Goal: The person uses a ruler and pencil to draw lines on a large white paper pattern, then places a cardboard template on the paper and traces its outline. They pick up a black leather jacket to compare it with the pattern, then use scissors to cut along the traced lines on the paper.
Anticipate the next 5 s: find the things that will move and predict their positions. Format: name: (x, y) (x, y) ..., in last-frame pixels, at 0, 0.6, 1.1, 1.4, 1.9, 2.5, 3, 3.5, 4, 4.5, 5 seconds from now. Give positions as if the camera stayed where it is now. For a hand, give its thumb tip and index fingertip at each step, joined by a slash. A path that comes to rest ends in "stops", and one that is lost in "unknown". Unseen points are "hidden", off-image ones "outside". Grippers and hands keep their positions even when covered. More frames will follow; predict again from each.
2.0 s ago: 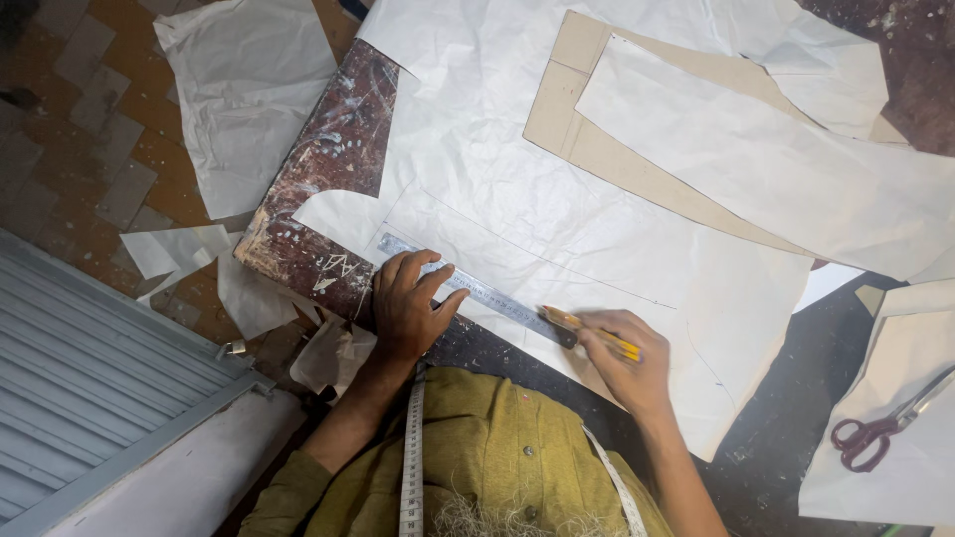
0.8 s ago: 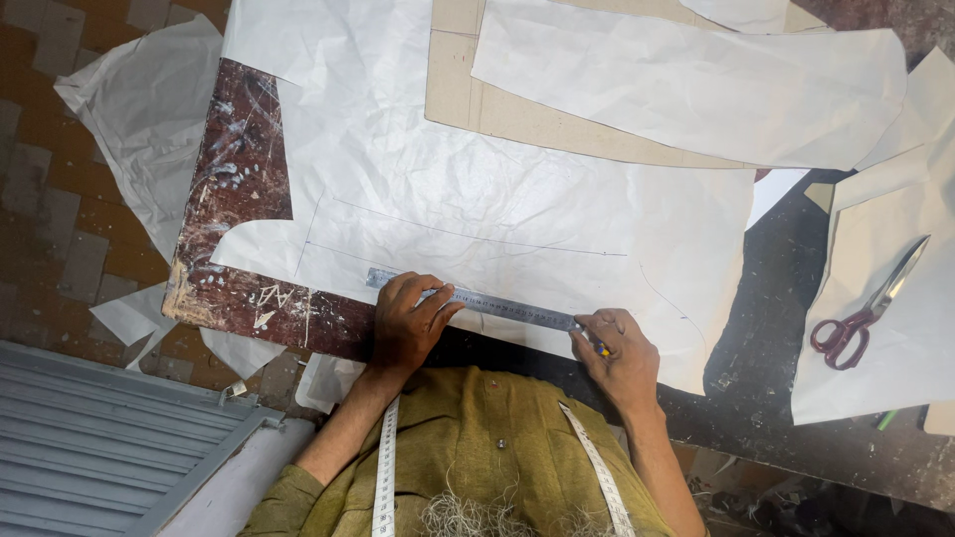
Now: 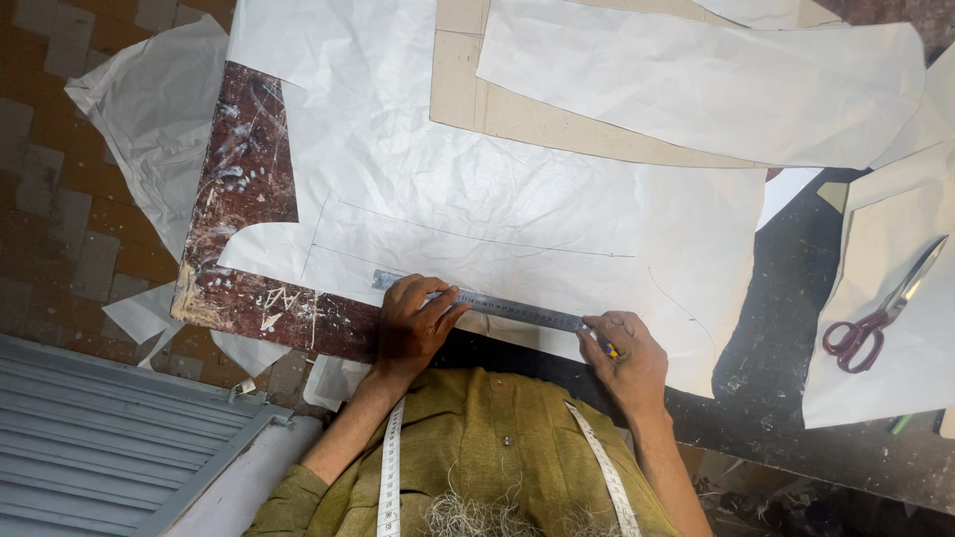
steel ruler: (477, 301) (475, 301) (468, 299) (474, 302) (502, 312) stops
yellow pencils taped together: (603, 343) (561, 300) (522, 295) (613, 328) (621, 343) (625, 340) (626, 339) (668, 344) (620, 301) (578, 296) (571, 305)
left hand: (467, 310)/(455, 293) (465, 308)/(454, 294) (463, 309)/(453, 294) (462, 309)/(451, 294) (491, 320)/(481, 307) (491, 319)/(479, 305) (493, 319)/(479, 305) (477, 310)/(513, 305) stops
right hand: (581, 336)/(588, 321) (621, 269)/(575, 288) (514, 305)/(515, 291) (605, 332)/(605, 324) (604, 340)/(614, 322) (603, 335)/(613, 318) (607, 333)/(617, 317) (644, 324)/(652, 304) (593, 299)/(609, 278) (576, 297)/(583, 286) (569, 306)/(578, 295)

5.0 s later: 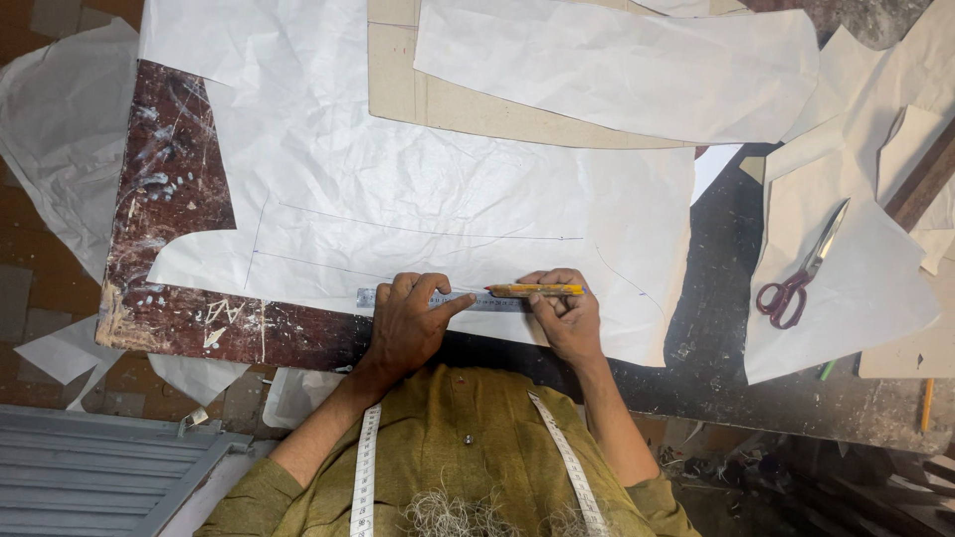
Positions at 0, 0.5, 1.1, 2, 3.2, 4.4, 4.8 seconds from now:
steel ruler: (466, 301) (474, 308) (552, 310) (565, 310) (560, 309) stops
yellow pencils taped together: (534, 289) (609, 318) (666, 322) (672, 321) (653, 300) (627, 302) (609, 300)
left hand: (443, 309)/(471, 299) (455, 323)/(483, 309) (537, 325)/(566, 312) (545, 346)/(565, 317) (556, 354)/(584, 310) (552, 357)/(555, 316) (551, 355)/(554, 315)
right hand: (532, 291)/(540, 279) (607, 326)/(605, 310) (656, 320)/(661, 309) (660, 318)/(665, 309) (637, 293)/(635, 288) (627, 297)/(616, 288) (601, 300)/(598, 294)

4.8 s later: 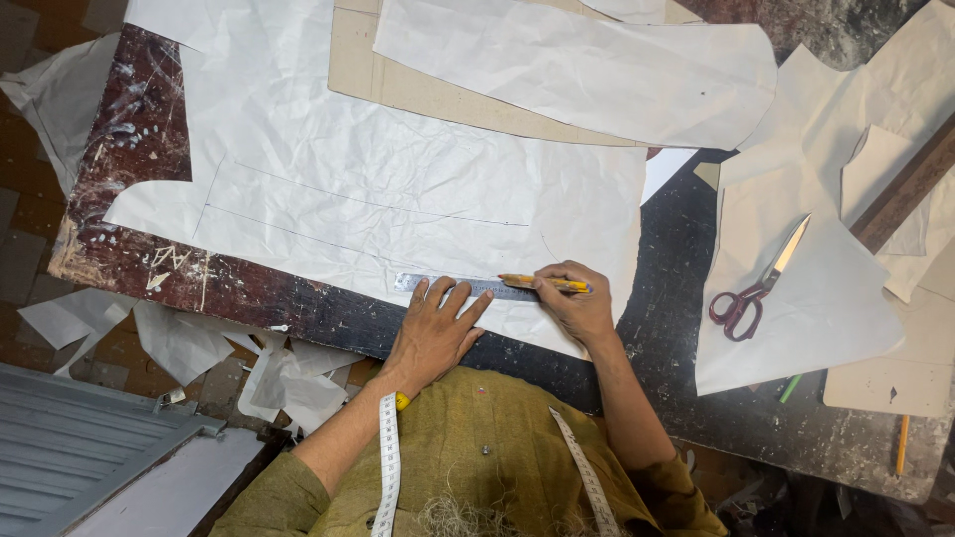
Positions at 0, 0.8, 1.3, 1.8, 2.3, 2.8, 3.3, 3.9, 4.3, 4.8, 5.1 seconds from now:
steel ruler: (489, 289) (498, 293) (525, 246) (557, 196) (584, 200) (582, 198) (581, 197) (583, 197) (518, 181) stops
yellow pencils taped together: (545, 283) (687, 360) (583, 337) (567, 374) (553, 389) (569, 368) (573, 351) (565, 352) (546, 362) (520, 351) (518, 345)
left hand: (482, 333)/(487, 293) (490, 292)/(485, 294) (540, 254)/(520, 245) (560, 267)/(587, 270) (573, 278)/(589, 280) (568, 274)/(586, 276) (566, 271)/(584, 274) (568, 272)/(587, 276) (505, 262)/(519, 261) stops
right hand: (535, 282)/(535, 278) (667, 352)/(664, 346) (554, 337)/(553, 333) (554, 351)/(550, 346) (558, 374)/(545, 360) (568, 328)/(579, 336) (573, 319)/(591, 322) (562, 321)/(582, 323) (544, 331)/(559, 331) (514, 321)/(529, 321) (513, 315)/(529, 314)

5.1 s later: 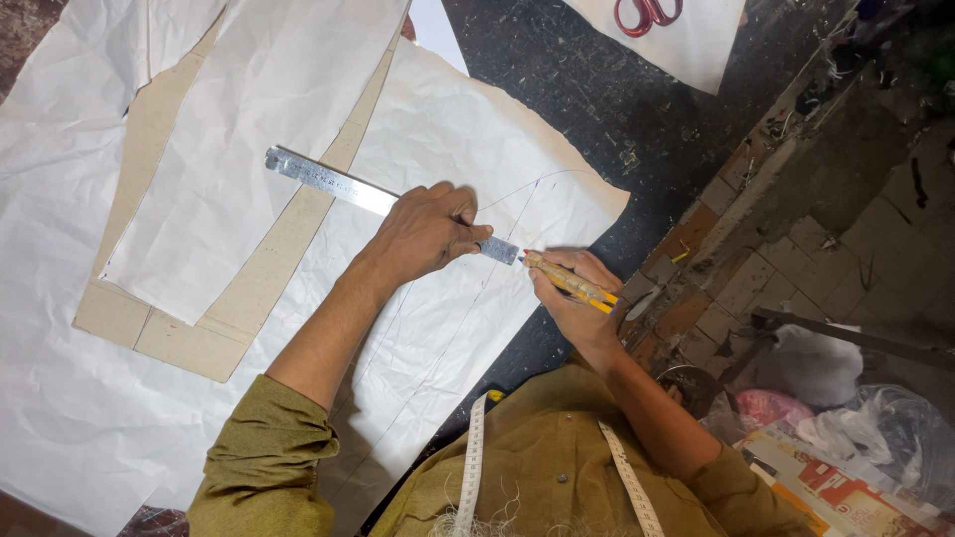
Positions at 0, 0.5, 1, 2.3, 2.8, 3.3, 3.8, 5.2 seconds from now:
steel ruler: (394, 206) (392, 206) (367, 274) (356, 277) (318, 313) (306, 348) (309, 343) (286, 389)
yellow pencils taped together: (569, 280) (558, 288) (583, 279) (516, 368) (536, 352) (532, 362) (484, 431) (448, 481)
left hand: (481, 253)/(487, 238) (483, 252)/(482, 240) (453, 309)/(462, 286) (444, 326)/(440, 316) (407, 357)/(416, 337) (399, 392)/(394, 374) (402, 389)/(382, 376) (379, 432)/(350, 419)
right hand: (535, 271)/(541, 254) (523, 276)/(532, 261) (549, 269)/(553, 257) (484, 355)/(495, 343) (499, 341)/(509, 331) (498, 353)/(508, 339) (449, 420)/(457, 403) (422, 473)/(428, 452)

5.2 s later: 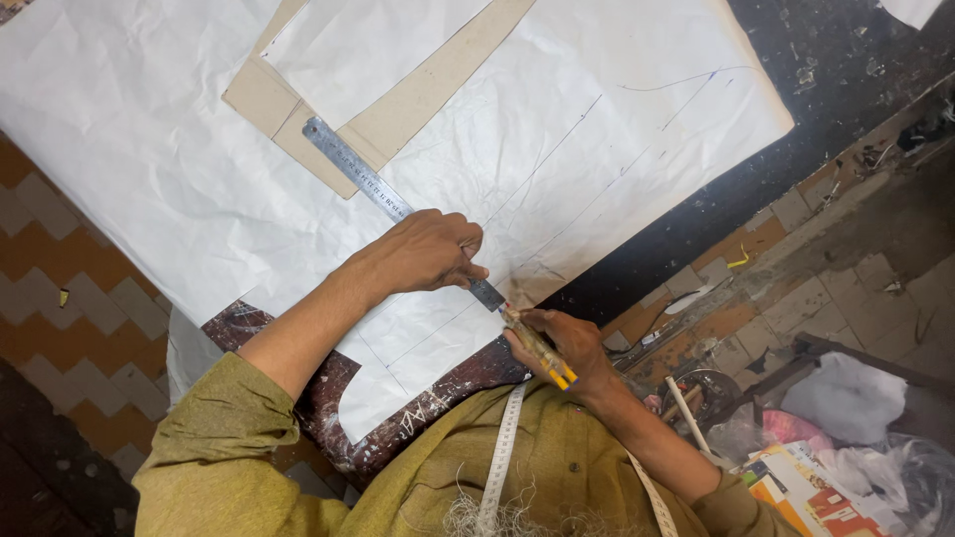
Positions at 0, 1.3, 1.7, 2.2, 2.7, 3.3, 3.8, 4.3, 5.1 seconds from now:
steel ruler: (404, 216) (405, 207) (404, 207) (404, 207) (355, 272) (318, 366) (306, 359) (311, 274) (318, 268)
yellow pencils taped together: (537, 349) (527, 349) (521, 354) (520, 356) (606, 312) (631, 343) (589, 384) (475, 381) (449, 413)
left hand: (481, 284)/(454, 267) (468, 286)/(480, 275) (470, 286)/(478, 275) (467, 288)/(481, 276) (442, 294)/(452, 266) (402, 349)/(394, 318) (397, 354)/(397, 326) (374, 352)/(388, 333) (383, 352)/(386, 335)
right hand: (509, 338)/(525, 316) (505, 337)/(517, 326) (497, 341)/(510, 327) (496, 341)/(509, 330) (572, 297)/(588, 285) (601, 344)/(600, 324) (557, 382)/(561, 361) (445, 379)/(450, 356) (421, 405)/(429, 387)

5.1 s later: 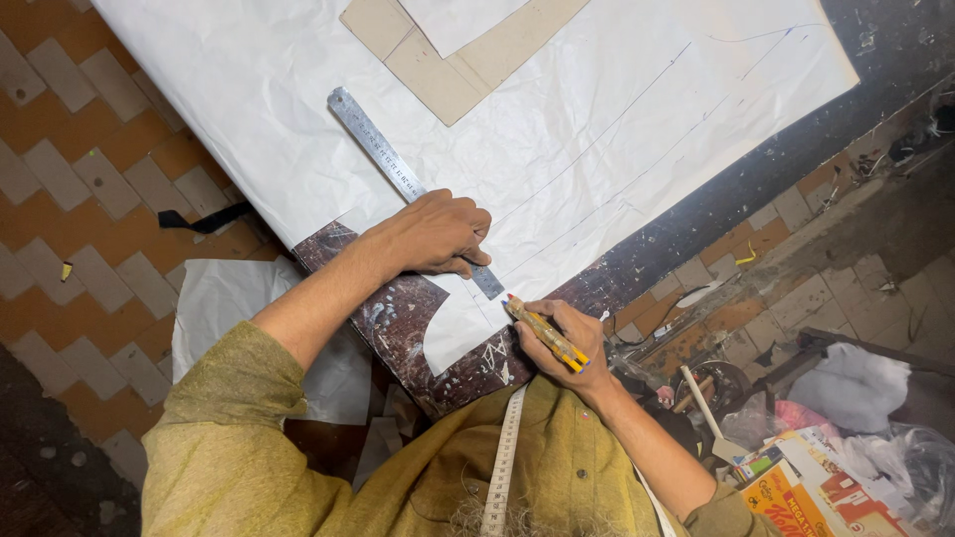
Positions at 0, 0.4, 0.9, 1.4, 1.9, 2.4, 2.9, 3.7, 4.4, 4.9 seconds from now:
steel ruler: (416, 194) (412, 193) (411, 196) (410, 197) (410, 196) (413, 201) (395, 161) (721, 123) outside outside
yellow pencils taped together: (546, 334) (547, 334) (540, 333) (534, 335) (554, 336) hidden hidden (858, 42) outside outside
left hand: (474, 281)/(475, 266) (471, 282)/(480, 270) (472, 283)/(477, 267) (475, 282)/(466, 264) (478, 279)/(464, 263) (476, 275)/(462, 256) (500, 158)/(491, 134) (763, 77)/(754, 49) (578, 27)/(529, 11) (467, 50)/(395, 66)
right hand: (519, 327)/(526, 310) (519, 327)/(527, 309) (515, 327)/(521, 309) (507, 328)/(516, 310) (530, 324)/(537, 310) outside outside (840, 47)/(833, 24) outside (942, 16)/outside

